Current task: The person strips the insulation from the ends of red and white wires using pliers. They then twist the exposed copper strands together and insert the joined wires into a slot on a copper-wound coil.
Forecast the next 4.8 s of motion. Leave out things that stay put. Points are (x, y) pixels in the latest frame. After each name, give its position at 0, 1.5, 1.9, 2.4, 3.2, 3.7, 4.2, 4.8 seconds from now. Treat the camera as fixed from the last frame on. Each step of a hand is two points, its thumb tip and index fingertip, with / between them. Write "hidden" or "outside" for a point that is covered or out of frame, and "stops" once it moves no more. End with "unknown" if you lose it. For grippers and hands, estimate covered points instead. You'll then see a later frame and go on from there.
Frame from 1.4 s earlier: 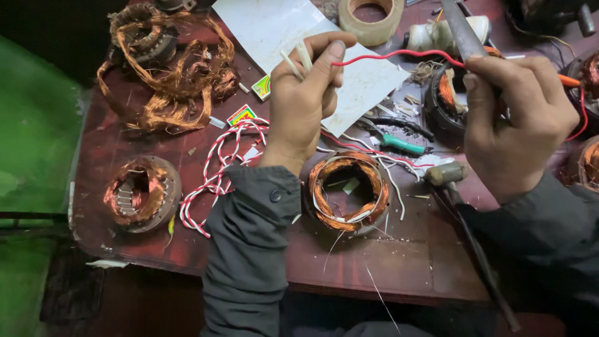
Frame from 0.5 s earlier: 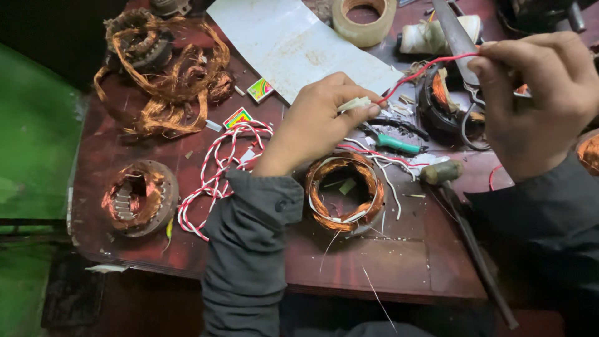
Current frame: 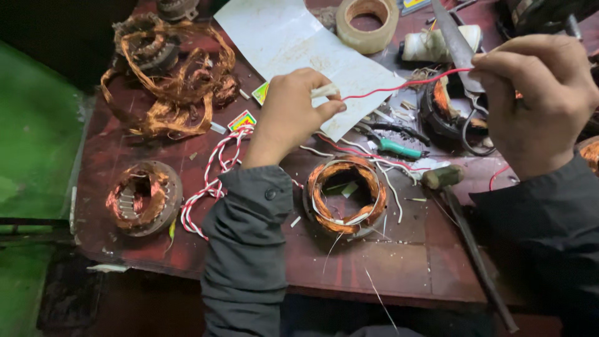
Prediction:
red insulated wire: (426, 80) (417, 71) (421, 72) (426, 70) (436, 65) (425, 74) (439, 42) (522, 119)
bunch of white insulating sleeves: (324, 92) (314, 77) (321, 91) (315, 82) (317, 95) (318, 86) (322, 86) (357, 96)
left hand: (341, 108)/(332, 94) (305, 72)/(315, 54) (308, 86)/(323, 74) (314, 75)/(311, 75) (339, 104)/(334, 89) (311, 84)/(320, 75) (345, 80)/(338, 77) (379, 100)/(380, 94)
right hand: (489, 77)/(491, 67) (486, 59)/(483, 73) (502, 57)/(507, 50) (518, 42)/(510, 71) (517, 50)/(518, 52) (524, 52)/(517, 90) (567, 73)/(528, 70) (576, 55)/(560, 39)

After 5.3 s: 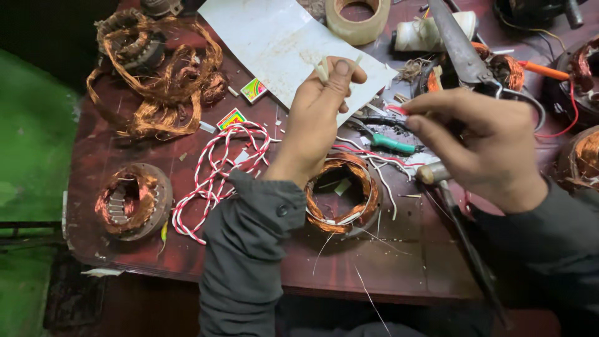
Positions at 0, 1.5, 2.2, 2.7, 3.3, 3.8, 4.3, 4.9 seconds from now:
red insulated wire: (401, 111) (408, 116) (418, 89) (417, 94) (415, 99) (418, 108) (415, 101) (403, 99)
bunch of white insulating sleeves: (322, 70) (353, 97) (324, 87) (326, 89) (325, 92) (350, 106) (337, 99) (319, 93)
left hand: (342, 61)/(362, 80) (393, 97)/(392, 98) (370, 89)/(363, 79) (371, 89)/(366, 79) (371, 92)/(366, 81) (391, 110)/(388, 100) (381, 105)/(376, 95) (372, 96)/(358, 67)
right hand: (413, 119)/(413, 104) (424, 121)/(417, 113) (438, 96)/(439, 86) (438, 106)/(442, 93) (435, 109)/(439, 96) (409, 111)/(423, 83) (418, 108)/(431, 104) (415, 111)/(423, 102)

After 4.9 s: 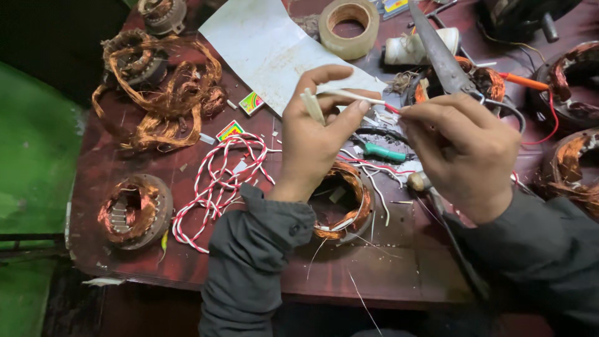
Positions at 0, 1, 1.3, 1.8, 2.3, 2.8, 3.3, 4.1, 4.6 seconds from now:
red insulated wire: (393, 110) (394, 119) (395, 123) (419, 103) (380, 117) stops
red insulated wire: (373, 166) (373, 166) (373, 166) (373, 166) (373, 166) (354, 159) (356, 155) (373, 116) (355, 141)
bunch of white insulating sleeves: (313, 106) (329, 112) (333, 114) (281, 89) (304, 81) (302, 84) (257, 77) (249, 80) (295, 88)
left hand: (363, 107)/(349, 80) (379, 117)/(380, 98) (382, 122)/(383, 103) (324, 77)/(309, 61) (309, 79)/(326, 71) (306, 80)/(323, 73) (267, 75)/(277, 67) (268, 69)/(274, 67) (308, 80)/(332, 85)
right hand: (404, 121)/(411, 113) (398, 122)/(406, 112) (396, 126)/(408, 117) (418, 106)/(429, 102) (385, 166)/(388, 157) (375, 164)/(389, 159) (385, 160)/(389, 151) (417, 118)/(424, 114) (389, 142)/(392, 135)

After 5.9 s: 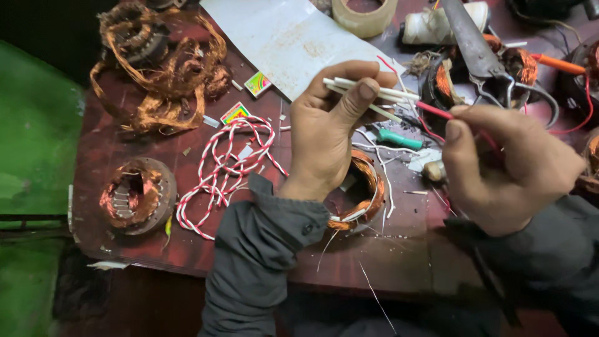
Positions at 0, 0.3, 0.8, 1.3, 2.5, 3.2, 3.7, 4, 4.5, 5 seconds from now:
red insulated wire: (440, 112) (442, 112) (432, 130) (437, 124) (424, 115) (416, 107) (405, 125) (404, 129) (457, 85) (419, 107)
bunch of white insulating sleeves: (360, 92) (362, 93) (364, 102) (362, 99) (371, 102) (360, 92) (365, 105) (370, 108) (340, 90) (326, 65)
left hand: (367, 88)/(371, 76) (371, 91)/(373, 77) (378, 94)/(378, 84) (377, 94)/(379, 86) (390, 104)/(396, 89) (379, 94)/(384, 74) (380, 114)/(391, 96) (391, 120)/(404, 103) (351, 88)/(353, 60) (328, 69)/(342, 70)
right hand: (453, 132)/(464, 117) (459, 133)/(468, 121) (452, 137)/(458, 118) (457, 141)/(463, 122) (420, 117)/(433, 106) (416, 121)/(425, 108) (400, 137)/(410, 124) (398, 135)/(407, 125) (453, 97)/(463, 90) (394, 157)/(395, 146)

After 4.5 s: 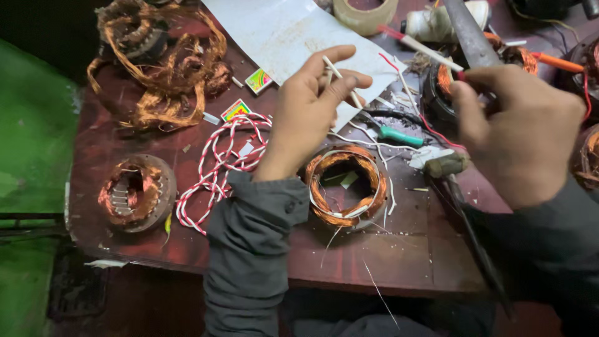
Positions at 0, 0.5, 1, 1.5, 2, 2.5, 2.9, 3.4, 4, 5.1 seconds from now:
red insulated wire: (461, 75) (422, 97) stops
white insulated wire: (373, 143) (371, 144) (396, 102) (376, 119) (448, 98) (449, 99) (440, 104) (443, 93) (433, 89) (443, 106)
bunch of white insulating sleeves: (342, 81) (328, 55) (343, 79) (329, 70) (378, 81) (367, 79) (356, 86) (357, 87) (351, 86) (364, 92)
left hand: (353, 78)/(354, 50) (330, 58)/(343, 60) (349, 71)/(354, 64) (335, 59)/(340, 55) (389, 100)/(393, 86) (357, 72)/(375, 75) (381, 94)/(371, 86) (379, 87)/(371, 80) (381, 89)/(387, 76) (398, 105)/(397, 87)
right hand: (456, 87)/(466, 80) (394, 149)/(396, 138) (408, 120)/(419, 118) (399, 144)/(409, 138) (427, 120)/(426, 95) (445, 136)/(415, 102) (424, 123)/(422, 96) (424, 122)/(413, 73) (452, 105)/(436, 96) (429, 121)/(436, 94)

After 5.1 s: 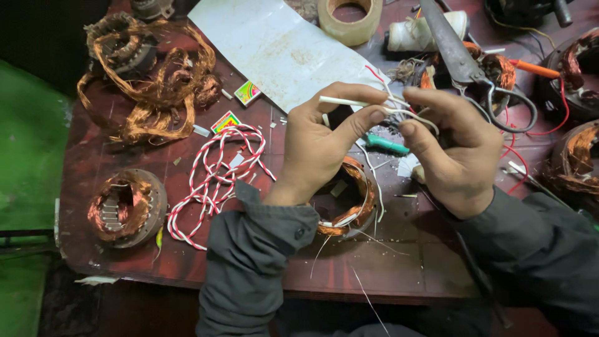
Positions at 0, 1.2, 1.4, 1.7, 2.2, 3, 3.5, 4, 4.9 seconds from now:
white insulated wire: (416, 117) (400, 111) (395, 119) (395, 118) (396, 116) (387, 111) (390, 103) (425, 125) (425, 125)
white insulated wire: (373, 171) (373, 171) (373, 171) (373, 171) (373, 171) (373, 171) (373, 171) (364, 155) (380, 108)
bunch of white insulating sleeves: (346, 102) (349, 108) (348, 116) (348, 116) (343, 115) (281, 102) (279, 99) (278, 96) (300, 73)
left hand: (379, 114)/(378, 96) (381, 118)/(381, 104) (384, 124)/(385, 106) (380, 126)/(381, 107) (382, 121)/(384, 99) (310, 76)/(326, 72) (252, 68)/(270, 50) (241, 61)/(275, 53) (309, 87)/(307, 52)
right hand: (410, 129)/(416, 103) (410, 121)/(415, 109) (407, 123)/(409, 115) (404, 123)/(404, 116) (408, 122)/(412, 119) (407, 124)/(410, 123) (388, 138)/(393, 129) (377, 163)/(380, 158) (402, 130)/(411, 125)

